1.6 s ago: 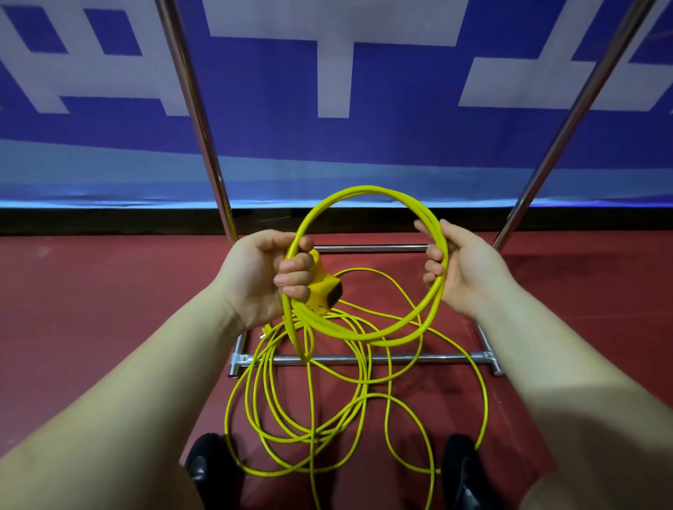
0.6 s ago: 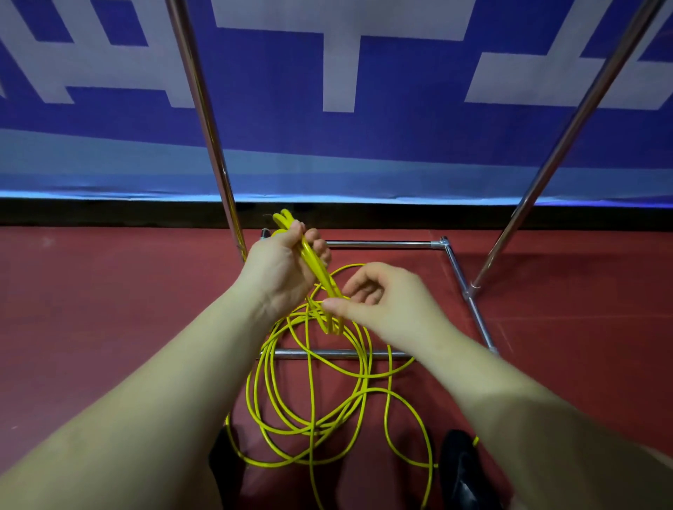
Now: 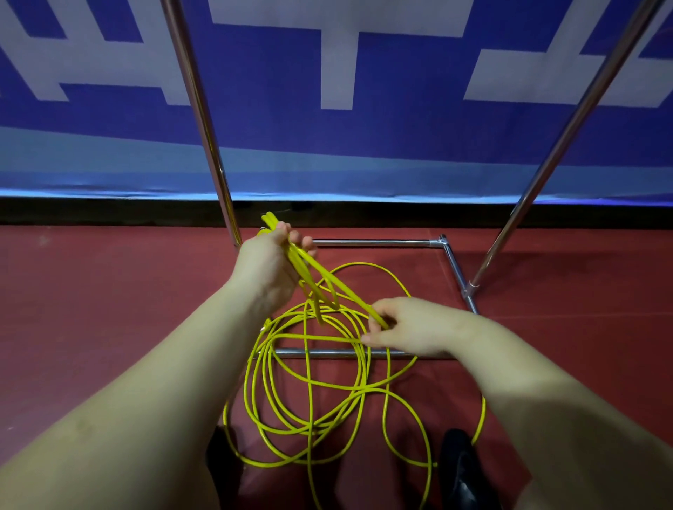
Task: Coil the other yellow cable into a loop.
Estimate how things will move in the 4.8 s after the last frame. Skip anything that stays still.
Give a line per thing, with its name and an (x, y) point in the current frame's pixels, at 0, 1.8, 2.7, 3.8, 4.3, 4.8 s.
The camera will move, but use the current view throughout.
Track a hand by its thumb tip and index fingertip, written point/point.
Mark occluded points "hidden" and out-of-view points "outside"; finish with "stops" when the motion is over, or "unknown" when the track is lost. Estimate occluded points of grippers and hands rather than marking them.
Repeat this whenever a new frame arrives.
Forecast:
yellow extension cable: (318, 300) (379, 324) (331, 315) (375, 334) (327, 307) (335, 317)
left hand: (285, 224)/(290, 227) (403, 294)/(402, 305) (316, 243)/(331, 250) (392, 299)/(398, 302) (328, 235)/(341, 238) (347, 246)/(360, 258)
right hand: (359, 336)/(375, 334) (435, 263)/(427, 252) (333, 311)/(345, 308) (399, 234)/(406, 252) (362, 303)/(373, 290) (387, 247)/(394, 250)

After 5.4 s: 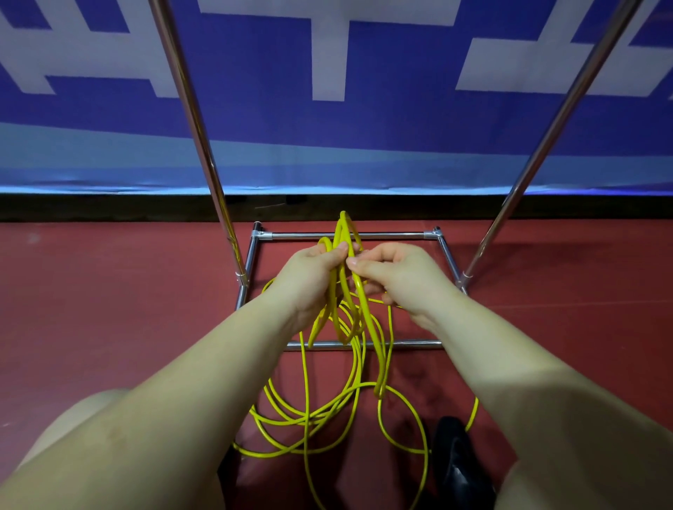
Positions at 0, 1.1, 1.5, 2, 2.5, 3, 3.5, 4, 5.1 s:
yellow extension cable: (342, 310) (284, 281) (305, 279) (353, 308) (347, 319) (321, 311) (313, 308) (310, 301) (348, 312)
left hand: (348, 244)/(363, 249) (285, 211)/(285, 224) (298, 224)/(296, 235) (365, 271)/(364, 274) (371, 271)/(373, 288) (325, 240)/(334, 246) (308, 223)/(319, 224) (319, 228)/(326, 228) (357, 257)/(365, 258)
right hand: (346, 258)/(356, 267) (396, 259)/(395, 261) (404, 249)/(399, 254) (406, 239)/(404, 244) (391, 235)/(392, 244) (319, 291)/(339, 294) (310, 298)/(320, 291) (378, 231)/(381, 238) (363, 240)/(365, 258)

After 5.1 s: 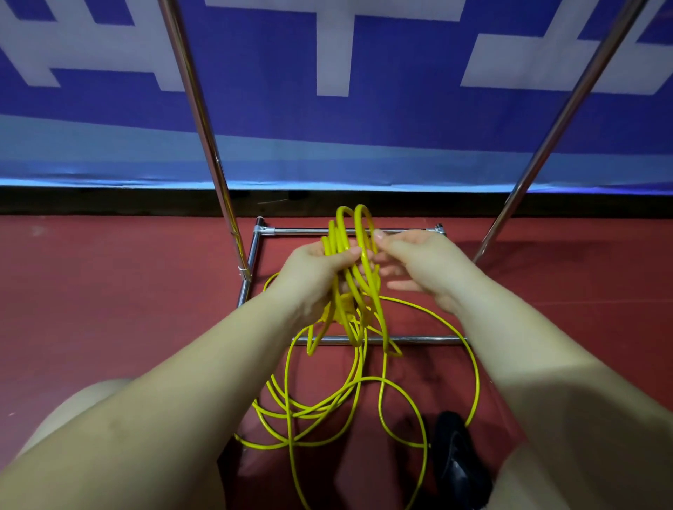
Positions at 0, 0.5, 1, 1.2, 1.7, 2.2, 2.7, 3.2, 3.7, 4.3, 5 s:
yellow extension cable: (352, 305) (328, 299) (341, 305) (356, 310) (361, 311) (325, 290) (285, 272) (345, 304) (344, 299) (313, 290) (325, 300)
left hand: (362, 251)/(369, 251) (324, 229)/(336, 231) (353, 244)/(365, 251) (373, 260)/(383, 267) (379, 275)/(385, 268) (310, 216)/(316, 219) (279, 197)/(289, 210) (363, 262)/(362, 264) (354, 243)/(361, 248) (303, 210)/(318, 215) (343, 241)/(349, 245)
right hand: (368, 233)/(369, 251) (357, 263)/(362, 261) (387, 226)/(391, 227) (380, 230)/(384, 233) (381, 228)/(378, 233) (361, 307)/(365, 306) (406, 282)/(412, 290) (400, 237)/(402, 242) (368, 232)/(364, 246) (324, 319)/(332, 308) (377, 236)/(378, 236)

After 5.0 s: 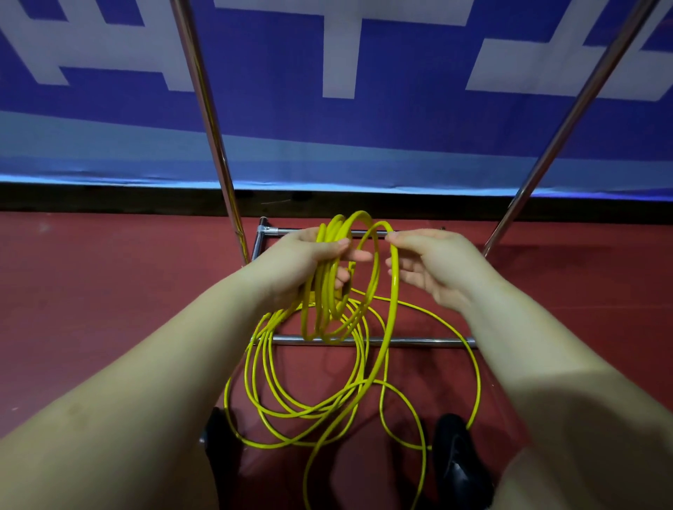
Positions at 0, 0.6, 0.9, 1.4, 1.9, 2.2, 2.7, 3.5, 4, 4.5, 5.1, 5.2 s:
yellow extension cable: (330, 300) (354, 304) (335, 294) (322, 294) (342, 300) (349, 304) (351, 303) (300, 281) (291, 280) (293, 276) (344, 295) (351, 295)
left hand: (349, 242)/(356, 245) (373, 263)/(382, 261) (342, 230)/(353, 232) (331, 222)/(338, 223) (360, 243)/(367, 244) (363, 247)/(372, 254) (359, 241)/(366, 251) (282, 199)/(291, 205) (286, 200)/(286, 205) (292, 207)/(296, 216) (357, 249)/(355, 243) (365, 253)/(363, 249)
right hand: (383, 237)/(384, 237) (378, 230)/(374, 248) (337, 324)/(358, 315) (396, 224)/(385, 220) (377, 233)/(384, 240) (367, 241)/(375, 249) (354, 243)/(364, 257) (353, 300)/(361, 330) (392, 296)/(401, 301) (423, 252)/(415, 251) (442, 235)/(442, 240) (440, 234)/(441, 239)

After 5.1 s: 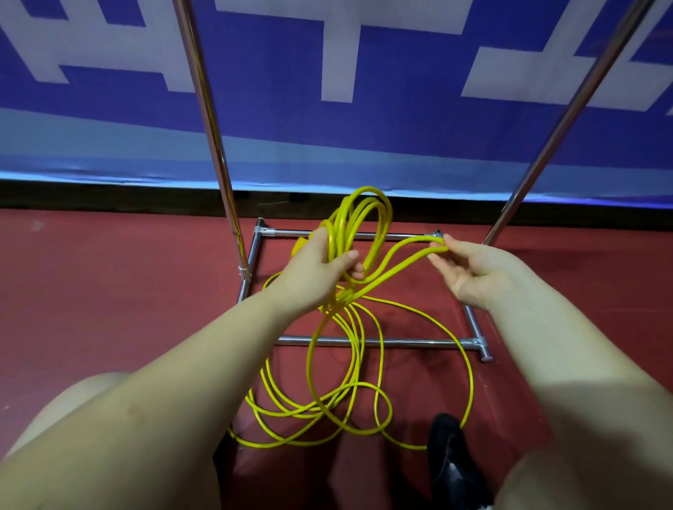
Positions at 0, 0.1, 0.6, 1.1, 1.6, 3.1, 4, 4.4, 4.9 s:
yellow extension cable: (341, 294) (348, 295) (360, 299) (345, 300) (325, 297) (339, 311) (320, 294) (316, 289) (293, 281)
left hand: (354, 249)/(352, 243) (362, 253)/(360, 249) (383, 272)/(387, 266) (365, 252)/(365, 248) (331, 228)/(342, 233) (364, 257)/(371, 266) (317, 227)/(331, 237) (308, 215)/(330, 226) (283, 198)/(287, 212)
right hand: (436, 237)/(437, 242) (435, 236)/(435, 241) (426, 233)/(425, 240) (393, 219)/(393, 234) (326, 289)/(340, 285) (379, 247)/(380, 250) (332, 312)/(345, 302) (342, 302)/(344, 297) (369, 313)/(379, 322)

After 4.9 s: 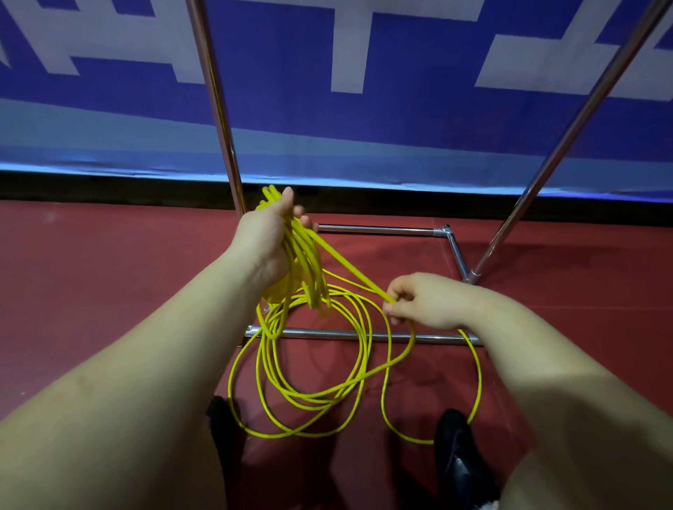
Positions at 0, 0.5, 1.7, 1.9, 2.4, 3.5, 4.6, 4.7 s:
yellow extension cable: (303, 273) (295, 261) (342, 294) (339, 289) (318, 274) (362, 303) (323, 282) (323, 287)
left hand: (293, 190)/(298, 204) (310, 199)/(300, 200) (347, 228)/(354, 233) (338, 223)/(347, 229) (303, 201)/(308, 205) (388, 269)/(395, 269) (319, 211)/(328, 213) (329, 215)/(339, 222)
right hand: (379, 307)/(390, 316) (409, 260)/(404, 261) (342, 280)/(365, 280) (344, 283)/(361, 281) (369, 301)/(369, 294) (400, 226)/(400, 232) (376, 249)/(375, 239) (386, 237)/(384, 229)

